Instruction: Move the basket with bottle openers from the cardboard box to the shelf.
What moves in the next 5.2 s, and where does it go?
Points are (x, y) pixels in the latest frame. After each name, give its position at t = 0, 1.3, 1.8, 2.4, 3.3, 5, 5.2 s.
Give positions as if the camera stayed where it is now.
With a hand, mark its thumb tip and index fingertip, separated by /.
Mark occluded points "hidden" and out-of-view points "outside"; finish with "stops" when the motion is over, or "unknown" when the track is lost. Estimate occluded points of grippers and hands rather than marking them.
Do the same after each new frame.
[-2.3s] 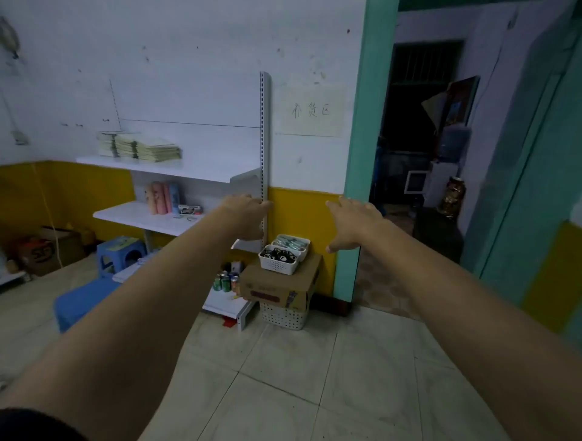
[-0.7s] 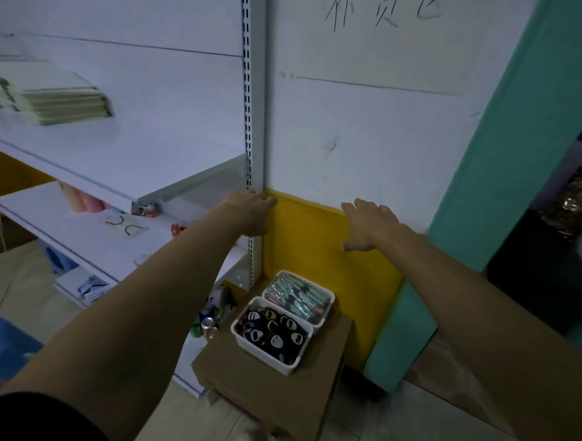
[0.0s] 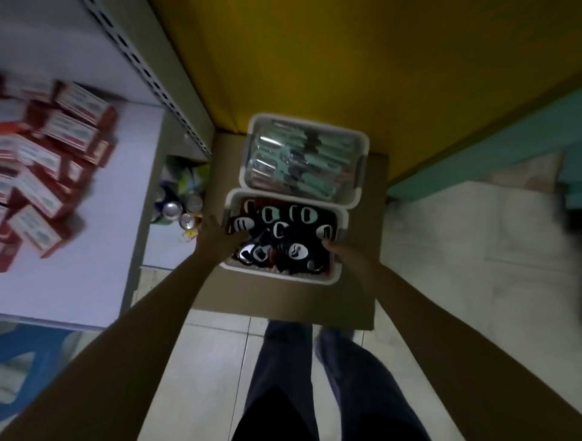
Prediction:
white perforated basket for bottle openers: (283, 237) outside outside outside outside hidden hidden
pile of black, red and green bottle openers: (282, 236) outside outside outside outside hidden hidden
left hand: (257, 232)/(225, 219) outside outside outside outside outside outside
right hand: (315, 243)/(326, 243) outside outside outside outside unknown

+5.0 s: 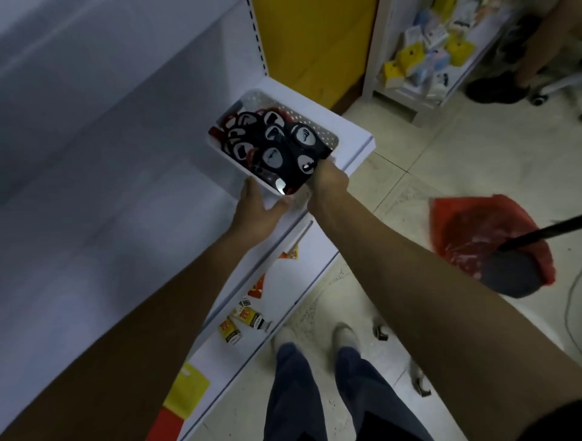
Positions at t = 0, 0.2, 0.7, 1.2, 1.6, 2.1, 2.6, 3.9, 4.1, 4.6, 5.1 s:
white perforated basket for bottle openers: (273, 145) (258, 134) (247, 126) (242, 132) (242, 132) (238, 128) (238, 128) hidden hidden hidden hidden
pile of black, red and green bottle openers: (271, 147) (257, 134) (241, 121) (240, 125) (240, 125) (230, 120) (233, 127) hidden hidden hidden hidden
left hand: (291, 194)/(252, 172) (275, 177)/(243, 157) (259, 190)/(227, 152) (261, 230)/(236, 191) (266, 204)/(248, 154) (265, 202)/(254, 154) (250, 214)/(225, 166) unknown
right hand: (317, 167)/(312, 167) (297, 153)/(295, 158) (273, 138)/(276, 141) (296, 172)/(299, 171) (277, 168)/(291, 162) (239, 128)/(263, 117) (252, 171)/(263, 123) unknown

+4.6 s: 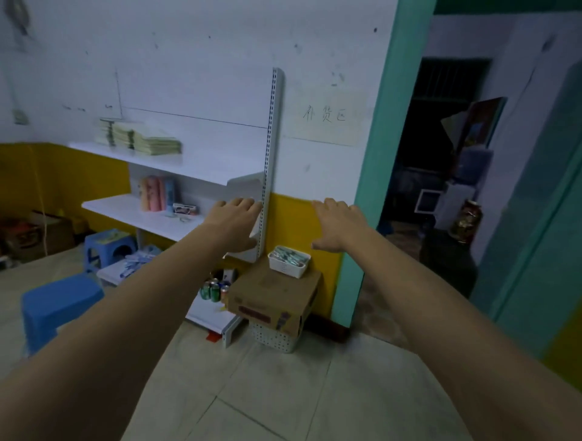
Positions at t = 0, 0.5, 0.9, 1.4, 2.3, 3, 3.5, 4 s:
white basket of mint-green peelers: (289, 261) (289, 261) (289, 261) (289, 261) (289, 258) (311, 273) (360, 355) outside
left hand: (261, 239)/(262, 196) (278, 197)/(281, 174) (284, 210)/(283, 194) (271, 241)/(264, 236) (283, 253)/(280, 252) (311, 258)/(306, 263) (375, 330)/(369, 343) outside
right hand: (308, 243)/(315, 198) (310, 202)/(316, 180) (309, 209)/(312, 196) (298, 250)/(301, 250) (297, 251)/(303, 263) (327, 268)/(330, 289) (375, 351)/(359, 395) outside

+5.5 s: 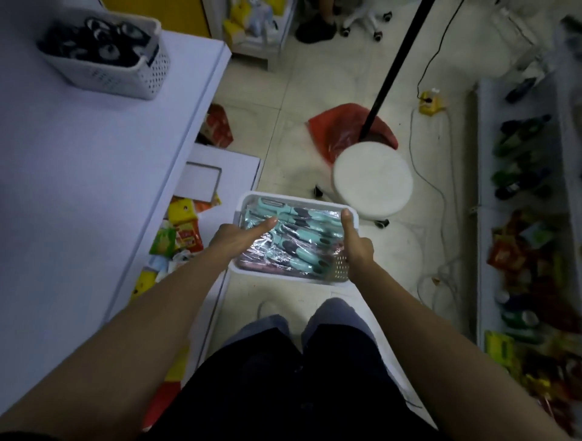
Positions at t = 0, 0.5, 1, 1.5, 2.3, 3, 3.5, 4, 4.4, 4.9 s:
white perforated basket for bottle openers: (107, 60) (107, 60) (107, 60) (107, 60) (109, 66) (90, 92) (90, 88) (105, 92) stops
white basket of mint-green peelers: (294, 238) (278, 125) (249, 39) (227, 13) (167, 19) (131, 27) stops
pile of black, red and green bottle openers: (100, 41) (100, 41) (100, 41) (100, 41) (104, 45) (83, 72) (83, 71) (86, 77) stops
left hand: (275, 217)/(243, 234) (262, 95)/(227, 120) outside/(198, 15) outside (169, 46)/(145, 41) (160, 69)/(133, 62) (154, 76)/(135, 62) (96, 106)/(87, 108) (105, 100)/(91, 100) (83, 78)/(91, 86)
right hand: (347, 205)/(349, 231) (320, 103)/(326, 114) (298, 39)/(301, 41) (272, 8)/(268, 11) (194, 11)/(192, 17) (155, 27)/(156, 30) (145, 54)/(125, 49) (127, 63)/(140, 75) (128, 56)/(136, 71) (132, 56)/(126, 65)

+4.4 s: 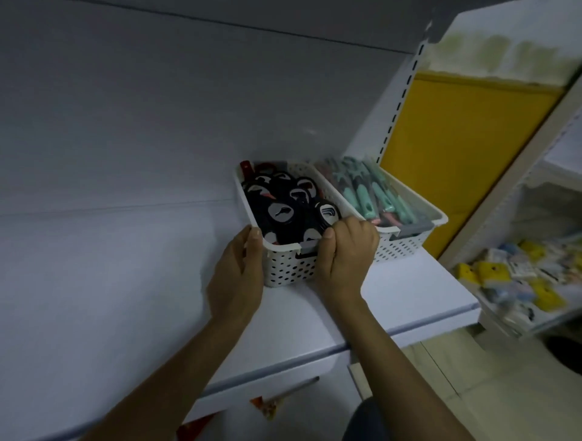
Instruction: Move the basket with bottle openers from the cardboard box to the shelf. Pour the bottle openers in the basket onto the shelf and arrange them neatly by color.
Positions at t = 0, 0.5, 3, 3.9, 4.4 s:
white perforated basket for bottle openers: (289, 225) (287, 227) (243, 212) stops
pile of black, red and green bottle openers: (286, 204) (286, 206) (210, 209) (194, 230) (167, 227)
left hand: (252, 234)/(254, 222) (266, 199)/(272, 212) (206, 223)/(193, 185) (150, 218)/(159, 209) (199, 252)/(217, 225)
right hand: (339, 221)/(332, 239) (341, 225)/(328, 225) (173, 255)/(247, 211) (177, 245)/(264, 211) (179, 242)/(267, 211)

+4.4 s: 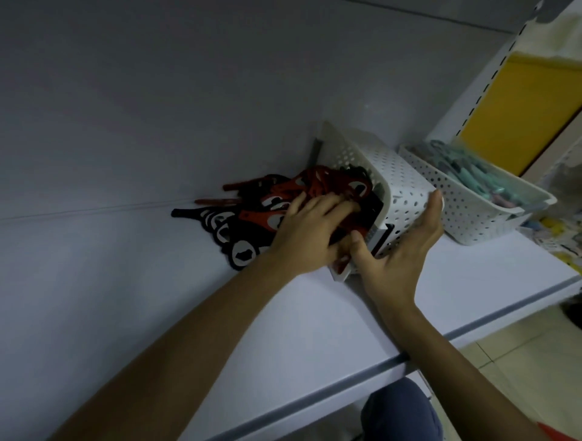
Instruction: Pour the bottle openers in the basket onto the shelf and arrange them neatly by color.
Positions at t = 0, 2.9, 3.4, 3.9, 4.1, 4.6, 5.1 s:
white perforated basket for bottle openers: (377, 195) hidden (396, 200) (418, 209) (422, 208) (414, 212) (442, 218)
pile of black, red and green bottle openers: (282, 214) hidden (229, 229) (224, 231) (222, 231) (225, 232) (239, 241)

